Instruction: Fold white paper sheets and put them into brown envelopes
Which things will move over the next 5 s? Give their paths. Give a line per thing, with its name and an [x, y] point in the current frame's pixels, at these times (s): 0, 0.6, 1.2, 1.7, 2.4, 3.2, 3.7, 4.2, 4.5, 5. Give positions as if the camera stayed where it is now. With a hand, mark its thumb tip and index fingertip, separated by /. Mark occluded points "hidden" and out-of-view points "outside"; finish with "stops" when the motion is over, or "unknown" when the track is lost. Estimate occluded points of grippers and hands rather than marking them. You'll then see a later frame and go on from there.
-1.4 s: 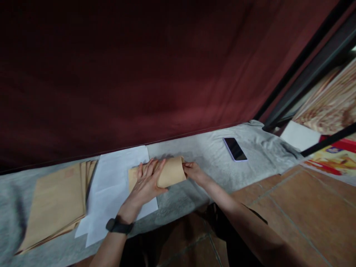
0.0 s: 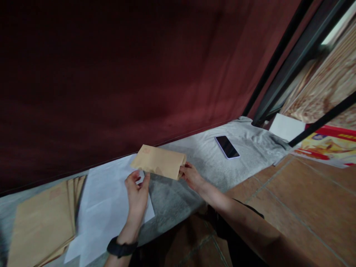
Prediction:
brown envelope: [159, 162] [159, 164] [159, 163] [162, 162] [168, 172] [167, 174] [167, 175] [168, 170] stops
left hand: [149, 173]/[140, 170] [169, 176]/[165, 175] [171, 176]/[166, 175] [167, 177]/[164, 172] [165, 184]/[158, 173] [178, 166]/[178, 159] [172, 163]/[173, 156] [179, 193]/[176, 180] [178, 193]/[178, 182] [178, 191]/[178, 183]
right hand: [177, 169]/[176, 165] [175, 170]/[175, 166] [177, 173]/[176, 168] [182, 166]/[182, 165] [175, 176]/[173, 166] [173, 182]/[169, 170] [171, 182]/[169, 171] [177, 175]/[169, 170] [177, 175]/[170, 170] [172, 170]/[166, 165]

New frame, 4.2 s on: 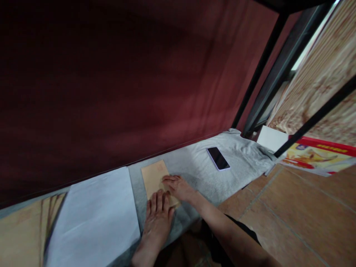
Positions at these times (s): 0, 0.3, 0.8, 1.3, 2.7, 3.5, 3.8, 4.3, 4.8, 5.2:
brown envelope: [159, 185] [160, 185] [158, 186] [158, 186] [158, 185] [159, 185] [159, 184] [163, 167] [159, 175] [163, 181]
left hand: [170, 211]/[167, 196] [169, 210]/[169, 198] [168, 209]/[169, 199] [160, 212]/[168, 199] [158, 212]/[159, 195] [158, 210]/[156, 194] unknown
right hand: [168, 190]/[160, 184] [169, 190]/[161, 185] [163, 185]/[157, 179] [160, 188]/[157, 178] [169, 208]/[166, 193] [171, 203]/[168, 190] [166, 208]/[165, 188] [176, 176]/[167, 174] [169, 199]/[164, 197] [173, 196]/[168, 188]

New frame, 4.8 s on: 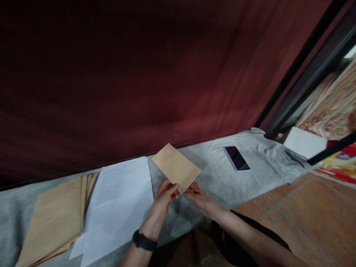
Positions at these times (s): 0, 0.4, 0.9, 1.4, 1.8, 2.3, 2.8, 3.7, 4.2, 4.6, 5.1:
brown envelope: [176, 168] [180, 174] [181, 177] [181, 177] [181, 176] [181, 178] [178, 177] [179, 174] [179, 174] [192, 160] [217, 156]
left hand: [180, 186]/[176, 185] [177, 190]/[174, 187] [171, 182]/[174, 178] [185, 164]/[186, 157] [189, 182]/[190, 171] [199, 216]/[197, 196] [201, 220]/[199, 196] [200, 217]/[198, 196] [200, 211]/[196, 194] [199, 207]/[196, 189] [198, 208]/[200, 191]
right hand: [185, 191]/[180, 189] [189, 190]/[184, 181] [184, 209]/[177, 195] [185, 207]/[179, 193] [194, 183]/[190, 187] [187, 187]/[180, 183] [180, 173]/[178, 164] [195, 181]/[192, 179] [192, 186]/[189, 174] [204, 172]/[203, 162] [230, 167]/[226, 159]

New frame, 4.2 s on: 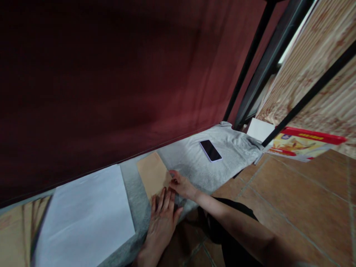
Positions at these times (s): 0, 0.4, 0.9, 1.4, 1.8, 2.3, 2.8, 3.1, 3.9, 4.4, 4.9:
brown envelope: [155, 176] [168, 159] [192, 152] [192, 155] stops
white paper sheet: [89, 219] [89, 219] [89, 219] [89, 219] [89, 219] [89, 219] [89, 219] [89, 219] [89, 229] [131, 211] [159, 186]
left hand: [180, 207]/[175, 192] [177, 204]/[174, 187] [177, 205]/[178, 188] [178, 205]/[178, 192] [180, 207]/[180, 195] [180, 208]/[180, 195] [176, 207]/[176, 195] [149, 215]/[144, 199] [121, 247]/[131, 222] [159, 217]/[166, 205] [149, 201]/[147, 192]
right hand: [171, 185]/[167, 175] [181, 169]/[180, 160] [205, 160]/[201, 153] [205, 163]/[201, 160] [204, 163]/[201, 161] [189, 170]/[189, 164] [192, 169]/[193, 166] [185, 172]/[183, 165] [176, 180]/[172, 175] [160, 184]/[158, 183] [175, 176]/[174, 169]

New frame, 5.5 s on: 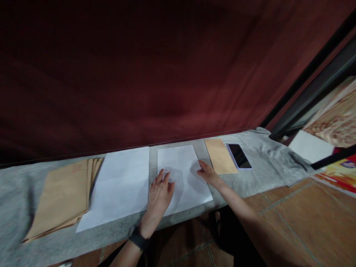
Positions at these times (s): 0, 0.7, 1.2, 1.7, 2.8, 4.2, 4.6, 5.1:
left hand: [170, 183]/[169, 174] [178, 182]/[180, 170] [176, 184]/[170, 171] [182, 187]/[181, 174] [188, 201]/[183, 181] [174, 179]/[171, 166] [170, 180]/[162, 168] [183, 213]/[188, 192]
right hand: [199, 172]/[195, 162] [181, 180]/[178, 168] [188, 179]/[189, 166] [184, 179]/[183, 167] [190, 181]/[190, 169] [177, 173]/[174, 164] [191, 166]/[190, 157] [195, 174]/[192, 165]

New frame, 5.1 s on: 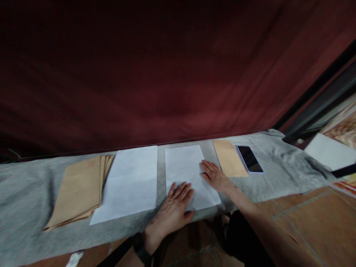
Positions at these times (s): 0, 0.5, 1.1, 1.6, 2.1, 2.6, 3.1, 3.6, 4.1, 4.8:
white paper sheet: [188, 177] [188, 176] [191, 182] [190, 170] [188, 166] [193, 182] [189, 169] stops
left hand: [191, 213]/[196, 193] [176, 207]/[190, 195] [178, 202]/[181, 188] [177, 183]/[175, 187] [176, 176]/[176, 177] [176, 204]/[179, 198] [172, 178]/[171, 184] [169, 177]/[168, 177] [170, 175]/[168, 175] [169, 174]/[166, 171]
right hand: [203, 175]/[200, 165] [212, 174]/[202, 168] [211, 188]/[204, 186] [212, 175]/[214, 181] [209, 170]/[209, 173] [217, 193]/[209, 190] [210, 171]/[212, 178] [208, 169]/[209, 172] [209, 167]/[209, 166] [189, 177]/[188, 166]

